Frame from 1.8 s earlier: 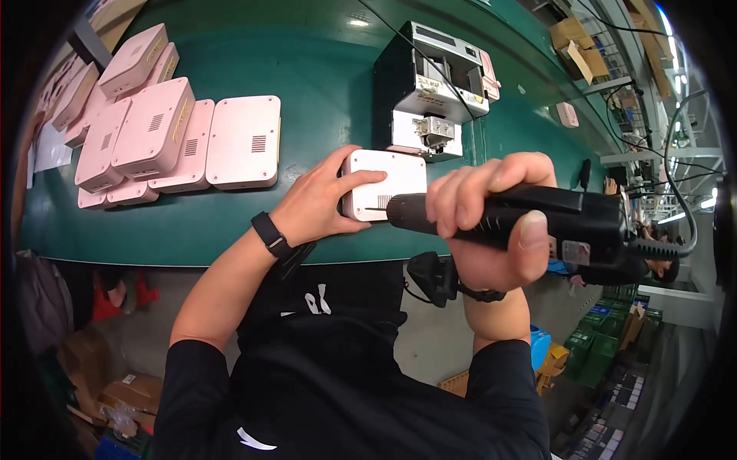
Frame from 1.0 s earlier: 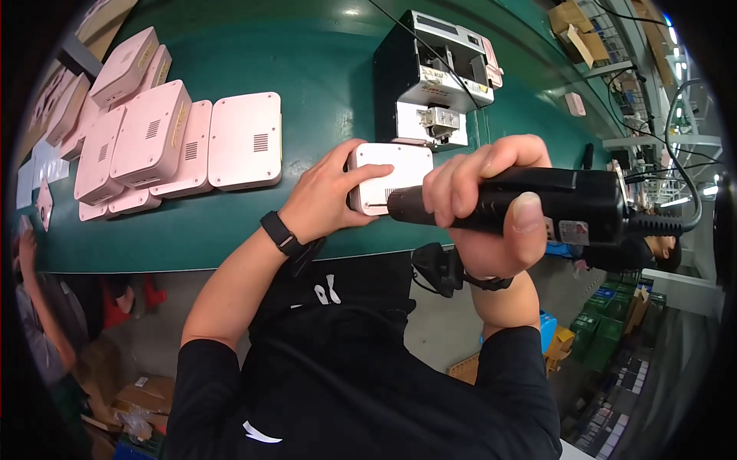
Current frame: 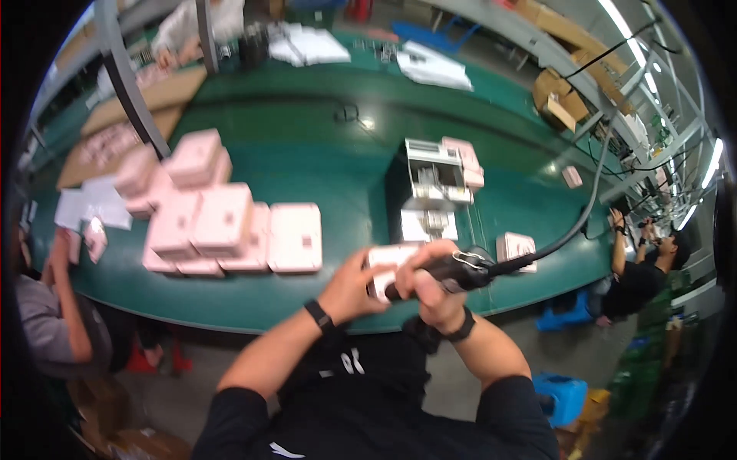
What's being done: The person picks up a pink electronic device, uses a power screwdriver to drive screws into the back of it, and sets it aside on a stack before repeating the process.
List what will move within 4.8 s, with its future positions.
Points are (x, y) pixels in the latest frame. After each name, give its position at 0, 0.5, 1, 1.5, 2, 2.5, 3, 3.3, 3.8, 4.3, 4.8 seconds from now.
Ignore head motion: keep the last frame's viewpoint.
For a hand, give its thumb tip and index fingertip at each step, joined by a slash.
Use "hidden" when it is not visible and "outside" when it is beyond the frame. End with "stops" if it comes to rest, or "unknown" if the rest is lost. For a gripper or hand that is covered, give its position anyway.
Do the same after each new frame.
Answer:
black power screwdriver: (443, 276) (528, 298) (522, 291) (528, 223) (503, 223) (461, 223) (501, 233) (507, 213) (489, 220) (479, 226) (496, 206)
pink electronic device: (393, 271) (336, 195) (352, 124) stops
pink electronic device: (295, 237) (295, 237) (317, 248) (394, 286) (404, 273) (415, 276) (420, 268) (408, 269) (410, 267) (415, 267) (428, 270)
left hand: (385, 303)/(394, 264) (315, 193)/(338, 195) (324, 266)/(315, 231) (359, 321)/(373, 283) (381, 308)/(395, 269) (372, 307)/(383, 267) (386, 307)/(403, 269) (392, 304)/(406, 267) (398, 300)/(410, 264) (400, 302)/(413, 265) (414, 301)/(425, 265)
right hand: (412, 276)/(421, 260) (547, 285)/(533, 278) (521, 277)/(528, 269) (518, 200)/(519, 196) (493, 201)/(492, 202) (436, 220)/(447, 213) (478, 221)/(481, 216) (505, 188)/(502, 188) (488, 199)/(482, 197) (473, 209)/(469, 210) (489, 185)/(486, 184)

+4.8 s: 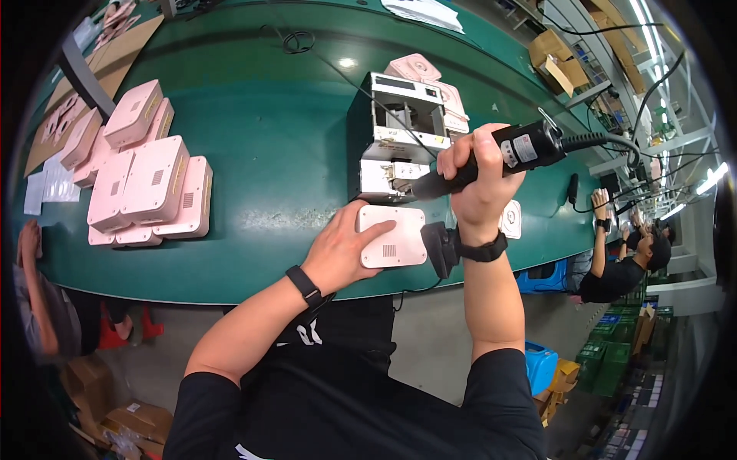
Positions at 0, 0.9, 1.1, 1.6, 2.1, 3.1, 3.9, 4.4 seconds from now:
black power screwdriver: (488, 161) (443, 180) (475, 172) (495, 186) (478, 227) (468, 247) (479, 234) (483, 215)
pink electronic device: (391, 236) (390, 235) (375, 237) (354, 232) (357, 229) hidden (348, 231) (364, 230)
left hand: (378, 264)/(393, 224) (382, 261)/(396, 222) (366, 264)/(380, 224) (337, 260)/(351, 215) (340, 259)/(354, 215) unknown
right hand: (483, 133)/(478, 131) (424, 156)/(426, 155) (460, 146)/(461, 141) (490, 158)/(486, 157) (463, 211)/(466, 204) (474, 229)/(466, 207) (470, 215)/(473, 199) (485, 186)/(476, 175)

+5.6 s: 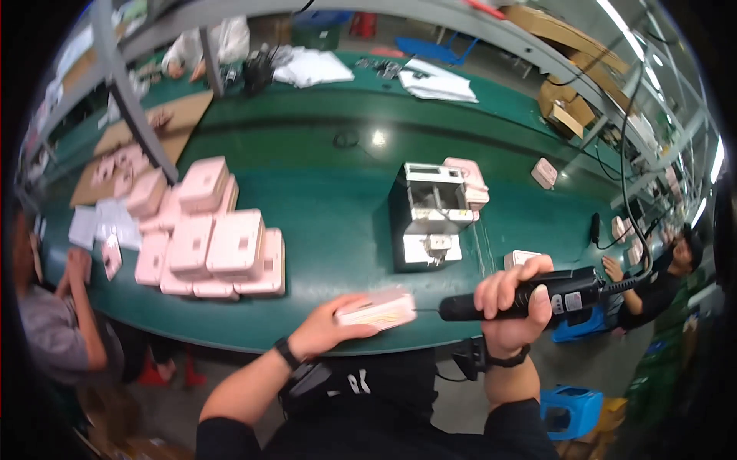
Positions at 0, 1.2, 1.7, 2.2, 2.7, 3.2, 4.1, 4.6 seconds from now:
black power screwdriver: (521, 298) (513, 292) (513, 226) (499, 246) (487, 252) (498, 225) (476, 241) (494, 225)
pink electronic device: (377, 310) (412, 162) stops
pink electronic device: (235, 244) (254, 246) (400, 305) (401, 301) (402, 298) (414, 294) (413, 293) (433, 295)
left hand: (370, 323)/(371, 299) (264, 279)/(261, 239) (379, 331)/(403, 297) unknown
right hand: (530, 289)/(525, 275) (511, 276)/(515, 271) (513, 201)/(507, 201) (491, 227)/(488, 225) (478, 238)/(477, 238) (498, 206)/(493, 205) (469, 223)/(465, 224) (494, 205)/(487, 205)

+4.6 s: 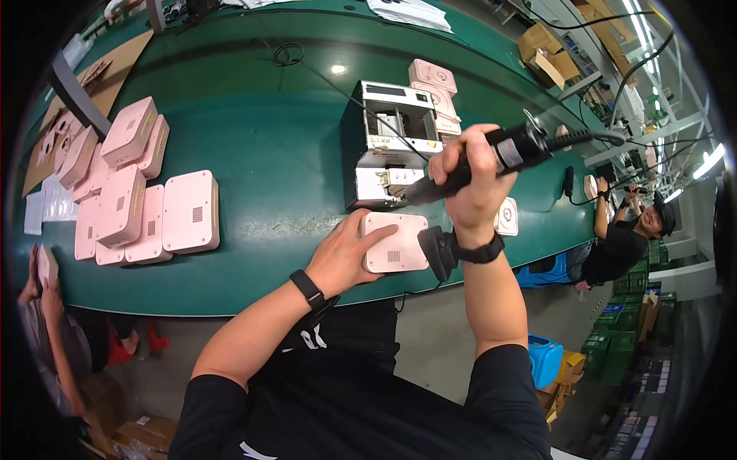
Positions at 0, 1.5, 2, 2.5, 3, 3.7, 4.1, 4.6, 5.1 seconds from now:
black power screwdriver: (478, 164) (505, 169) (493, 237) (470, 242) (486, 160) (455, 258) (447, 258) (488, 175) (485, 165)
pink electronic device: (394, 242) (359, 236) (355, 236) (354, 239) (358, 239) (356, 238) (357, 235) (371, 239) (371, 237)
left hand: (380, 270)/(395, 226) (344, 268)/(357, 221) (338, 267)/(352, 221) (338, 267)/(352, 221) (342, 270)/(354, 225) (343, 269)/(352, 224) (342, 267)/(353, 221) (354, 269)/(366, 225) (357, 267)/(367, 224)
right hand: (480, 139)/(469, 138) (518, 138)/(496, 137) (514, 218)/(490, 206) (475, 232)/(463, 220) (488, 134)/(479, 131) (453, 257)/(441, 230) (445, 259)/(435, 234) (496, 147)/(483, 142) (494, 133)/(478, 131)

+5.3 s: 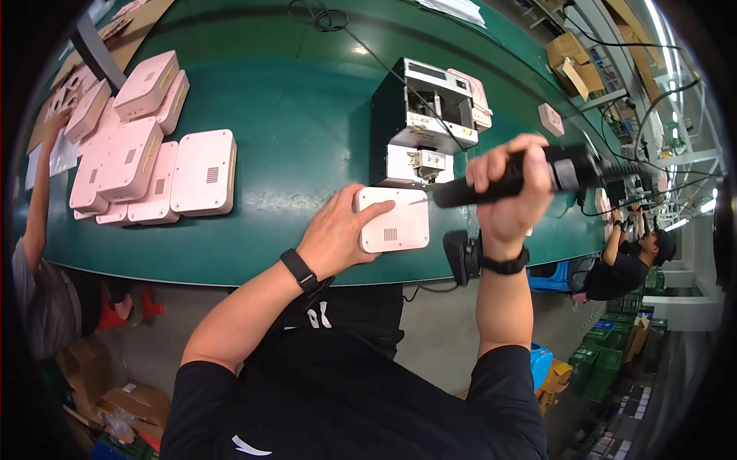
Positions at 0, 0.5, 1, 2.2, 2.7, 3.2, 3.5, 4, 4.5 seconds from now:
black power screwdriver: (518, 178) (463, 252) (467, 249) (539, 172) (521, 184) (495, 189) (535, 174) (508, 166) (496, 168)
pink electronic device: (204, 172) (204, 172) (204, 172) (352, 232) (373, 224) (374, 225) (386, 225) (392, 223) (398, 221)
left hand: (375, 247)/(391, 204) (379, 247)/(396, 204) (375, 248)/(391, 203) (328, 271)/(360, 238) (351, 257)/(369, 208) (352, 259)/(369, 210) (364, 258)/(383, 210) unknown
right hand: (532, 148)/(513, 142) (456, 266)/(450, 222) (469, 256)/(452, 220) (543, 145)/(535, 141) (522, 157)/(512, 154) (492, 166)/(484, 166) (537, 145)/(526, 141) (514, 139)/(501, 140) (500, 145)/(489, 146)

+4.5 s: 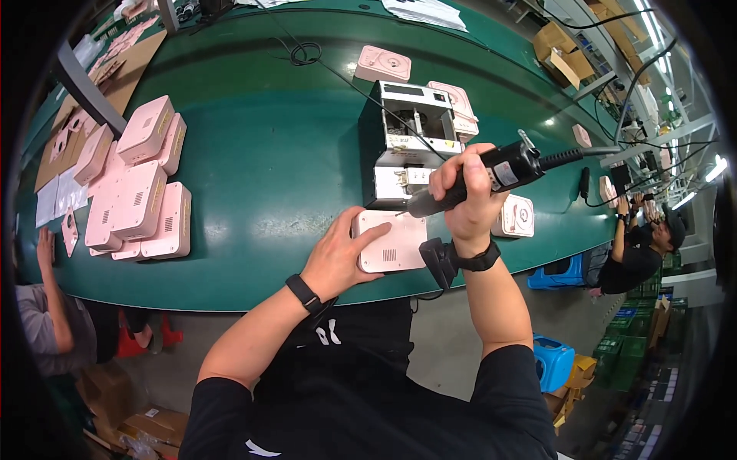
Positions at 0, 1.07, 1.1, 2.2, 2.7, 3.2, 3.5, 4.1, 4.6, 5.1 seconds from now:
black power screwdriver: (474, 181) (460, 191) (459, 190) (509, 235) (494, 236) (499, 164) (501, 230) (467, 253) (499, 167) (447, 254)
pink electronic device: (390, 240) (403, 240) (403, 240) (378, 235) (381, 236) (379, 235) (378, 235) stops
left hand: (378, 273)/(391, 229) (393, 271)/(404, 230) (393, 271)/(404, 230) (363, 267)/(373, 221) (364, 265)/(374, 221) unknown
right hand: (475, 157)/(466, 159) (449, 175)/(442, 169) (449, 175)/(441, 169) (516, 218)/(503, 207) (491, 221)/(483, 213) (506, 140)/(498, 137) (509, 205)/(490, 198) (464, 243)/(457, 226) (512, 144)/(499, 138) (455, 255)/(437, 222)

